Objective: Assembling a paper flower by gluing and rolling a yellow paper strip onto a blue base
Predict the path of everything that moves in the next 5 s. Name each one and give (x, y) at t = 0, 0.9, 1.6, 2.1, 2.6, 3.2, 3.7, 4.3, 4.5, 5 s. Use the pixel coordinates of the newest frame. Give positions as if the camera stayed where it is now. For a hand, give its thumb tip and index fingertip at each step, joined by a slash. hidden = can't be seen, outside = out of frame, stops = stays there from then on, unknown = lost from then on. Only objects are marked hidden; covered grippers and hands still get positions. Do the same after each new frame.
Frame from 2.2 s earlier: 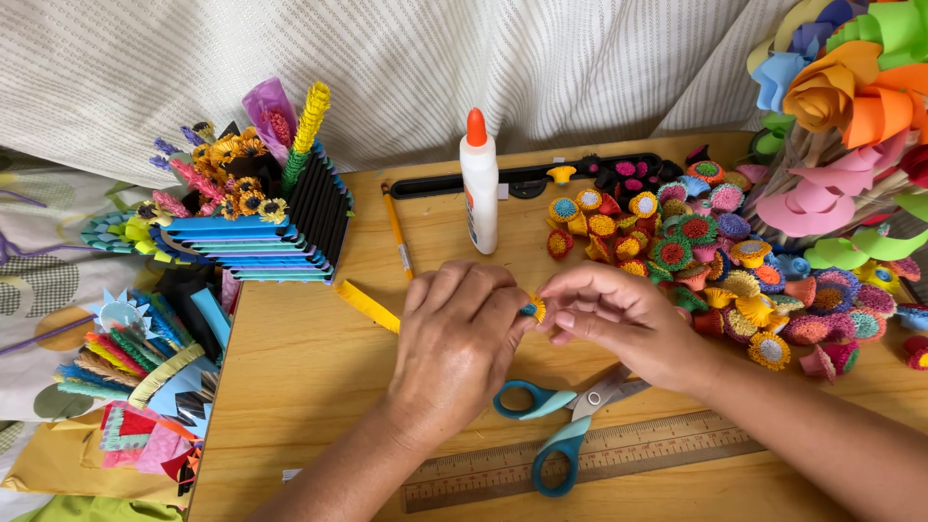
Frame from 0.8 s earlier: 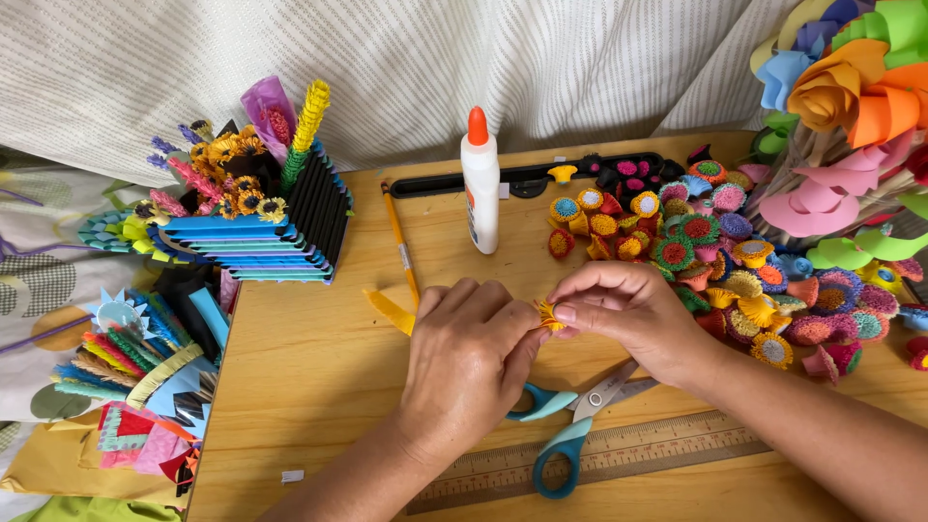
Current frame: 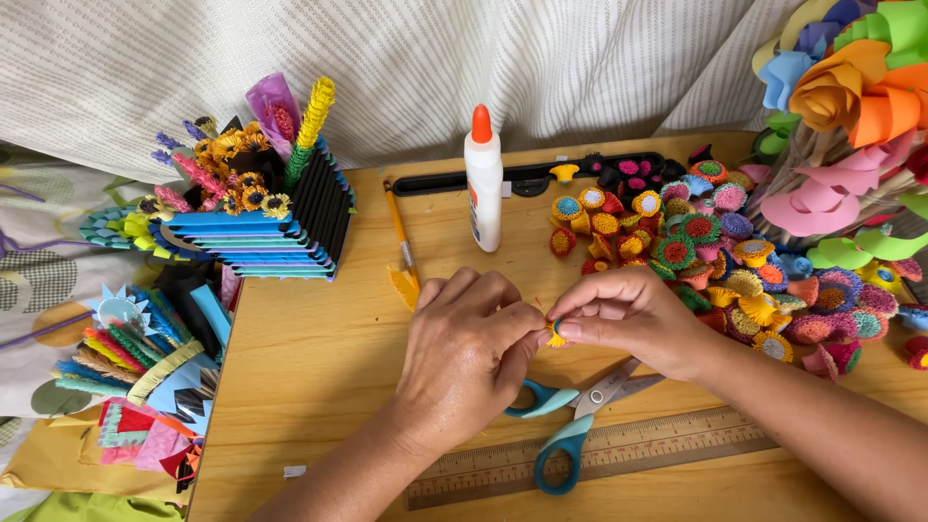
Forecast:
yellow paper strip flower with blue center: (554, 332) (565, 344) (548, 322) (555, 313) (554, 314) (558, 333) (562, 350) (558, 334) (542, 313) (552, 321)
left hand: (535, 328)/(536, 332) (550, 338)/(573, 329) (558, 323)/(529, 319) (565, 332)/(539, 312) (526, 322)/(534, 334) (524, 330)/(538, 338) (528, 347)/(577, 315) (554, 341)/(549, 326) (536, 320)/(525, 312) (554, 319)/(536, 316)
right hand: (563, 334)/(549, 321) (566, 335)/(549, 306) (574, 324)/(556, 312) (567, 315)/(567, 305) (566, 316)/(565, 308) (566, 335)/(561, 323) (568, 346)/(548, 296) (603, 298)/(555, 231) (582, 311)/(544, 294) (562, 332)/(553, 315)

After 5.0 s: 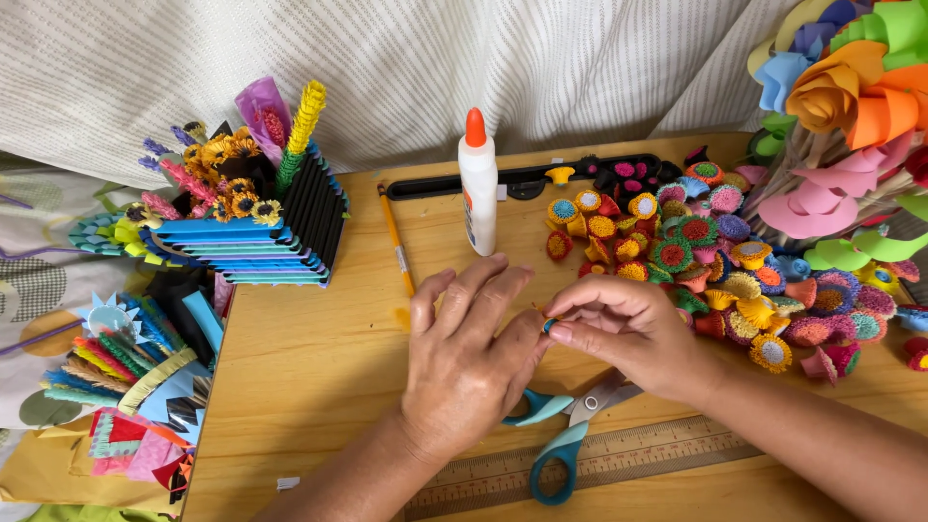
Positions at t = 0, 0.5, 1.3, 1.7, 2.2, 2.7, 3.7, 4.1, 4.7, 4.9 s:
yellow paper strip flower with blue center: (548, 325) (545, 317) (550, 342) (558, 357) (532, 319) (544, 333) (548, 326) (549, 342) (543, 336) (550, 342)
left hand: (550, 323)/(532, 320) (538, 323)/(524, 325) (519, 333)/(534, 349) (548, 358)/(569, 331) (535, 324)/(517, 323) (557, 340)/(529, 328) (531, 329)/(532, 337) (519, 340)/(531, 349) (520, 339)/(520, 346) (526, 347)/(528, 348)
right hand: (559, 335)/(550, 318) (560, 326)/(553, 309) (562, 346)/(551, 332) (562, 358)/(543, 305) (569, 325)/(543, 295) (559, 342)/(546, 321) (563, 331)/(550, 313) (561, 345)/(549, 328) (554, 352)/(544, 326) (548, 369)/(546, 336)

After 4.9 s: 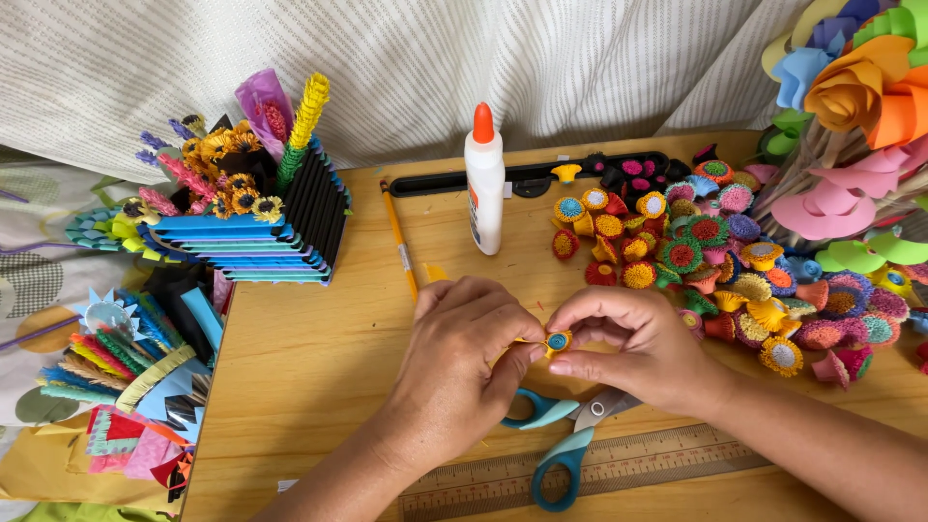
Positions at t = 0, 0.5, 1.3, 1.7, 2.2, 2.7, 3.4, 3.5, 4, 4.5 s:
yellow paper strip flower with blue center: (557, 342) (559, 352) (545, 332) (557, 322) (561, 299) (563, 295) (559, 300) (558, 301) (557, 307) (556, 312)
left hand: (533, 347)/(536, 348) (537, 353)/(538, 332) (535, 336)/(540, 322) (558, 330)/(546, 310) (572, 358)/(566, 335) (591, 369)/(561, 319) (538, 335)/(551, 329) (537, 335)/(548, 328) (546, 325)/(549, 334) (540, 325)/(545, 321)
right hand: (554, 369)/(552, 336) (556, 372)/(552, 349) (564, 339)/(552, 318) (562, 336)/(559, 312) (576, 309)/(565, 276) (580, 306)/(568, 274) (573, 307)/(562, 279) (572, 310)/(561, 283) (567, 318)/(564, 289) (565, 319)/(560, 300)

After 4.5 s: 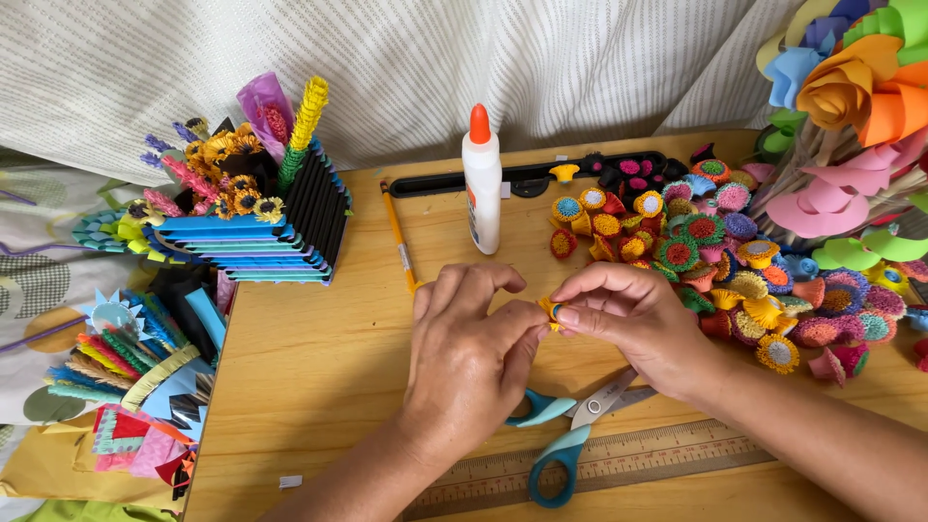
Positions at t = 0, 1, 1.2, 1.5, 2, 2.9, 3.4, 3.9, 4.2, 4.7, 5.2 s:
yellow paper strip flower with blue center: (552, 312) (556, 321) (554, 322) (553, 340) (541, 322) (548, 324) (551, 311) (550, 319) (552, 332) (556, 343) (541, 321)
left hand: (537, 325)/(542, 321) (530, 331)/(535, 327) (532, 325)/(530, 329) (520, 341)/(567, 302) (532, 327)/(535, 301) (552, 315)/(528, 317) (562, 332)/(527, 325) (540, 328)/(529, 329) (538, 330)/(525, 331) (539, 336)/(560, 322) (563, 334)/(519, 314)
right hand: (562, 319)/(558, 300) (554, 344)/(551, 318) (555, 341)/(548, 319) (557, 348)/(549, 331) (563, 338)/(544, 279) (565, 334)/(547, 306) (565, 319)/(556, 298) (563, 324)/(555, 305) (560, 332)/(548, 315) (561, 327)/(543, 288) (563, 328)/(537, 308)

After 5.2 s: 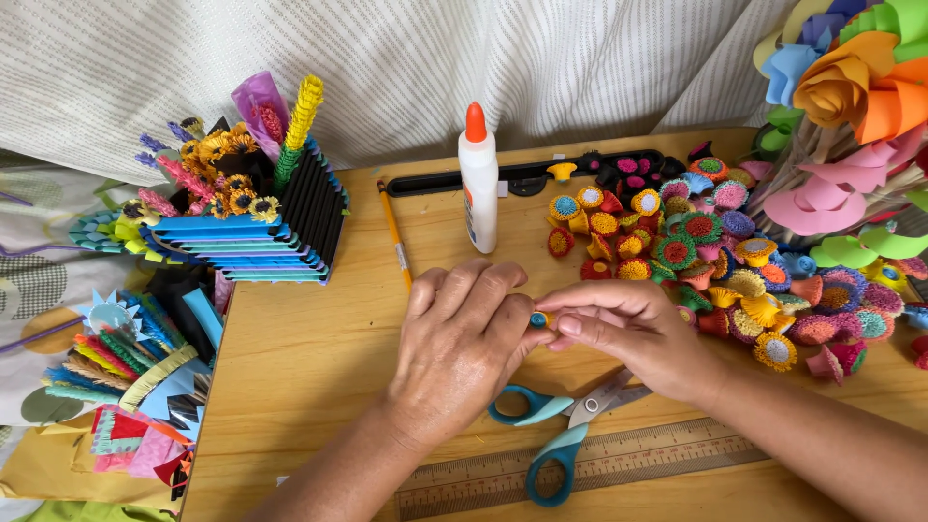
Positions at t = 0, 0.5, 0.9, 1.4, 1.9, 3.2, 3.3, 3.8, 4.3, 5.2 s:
yellow paper strip flower with blue center: (539, 319) (550, 317) (549, 316) (552, 331) (544, 320) (547, 312) (546, 313) (551, 334) (537, 316) (554, 318)
left hand: (562, 332)/(518, 312) (561, 337)/(539, 312) (537, 332)/(524, 331) (534, 331)/(562, 289) (530, 321)/(537, 310) (536, 329)/(531, 333) (538, 331)/(533, 332) (538, 332)/(536, 302) (531, 323)/(521, 313) (565, 317)/(542, 302)
right hand: (562, 326)/(536, 305) (561, 318)/(551, 301) (559, 318)/(551, 301) (558, 329)/(555, 310) (571, 314)/(543, 250) (562, 317)/(553, 301) (559, 317)/(553, 301) (568, 328)/(543, 318) (564, 318)/(544, 280) (564, 324)/(548, 299)

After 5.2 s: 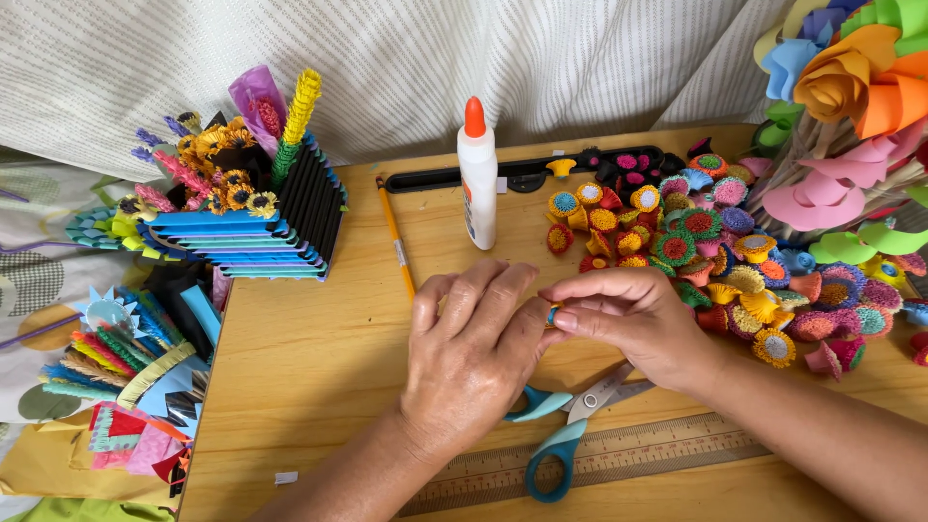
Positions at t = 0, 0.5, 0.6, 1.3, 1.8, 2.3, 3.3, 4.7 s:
yellow paper strip flower with blue center: (552, 315) (551, 305) (552, 305) (551, 334) (531, 311) (546, 315) (558, 324) (571, 312)
white glue bottle with orange cap: (477, 177) (477, 177) (477, 177) (477, 177) (477, 177) (477, 177) (477, 177) (494, 147)
left hand: (564, 314)/(541, 299) (537, 325)/(527, 324) (533, 330)/(529, 324) (528, 338)/(562, 305) (528, 319)/(508, 314) (561, 333)/(537, 306) (537, 324)/(527, 331) (503, 195)/(478, 146)
right hand: (562, 321)/(547, 296) (567, 310)/(550, 285) (566, 311)/(549, 288) (561, 331)/(539, 280) (563, 322)/(533, 298) (561, 316)/(549, 299) (550, 349)/(553, 323) (582, 312)/(579, 316)

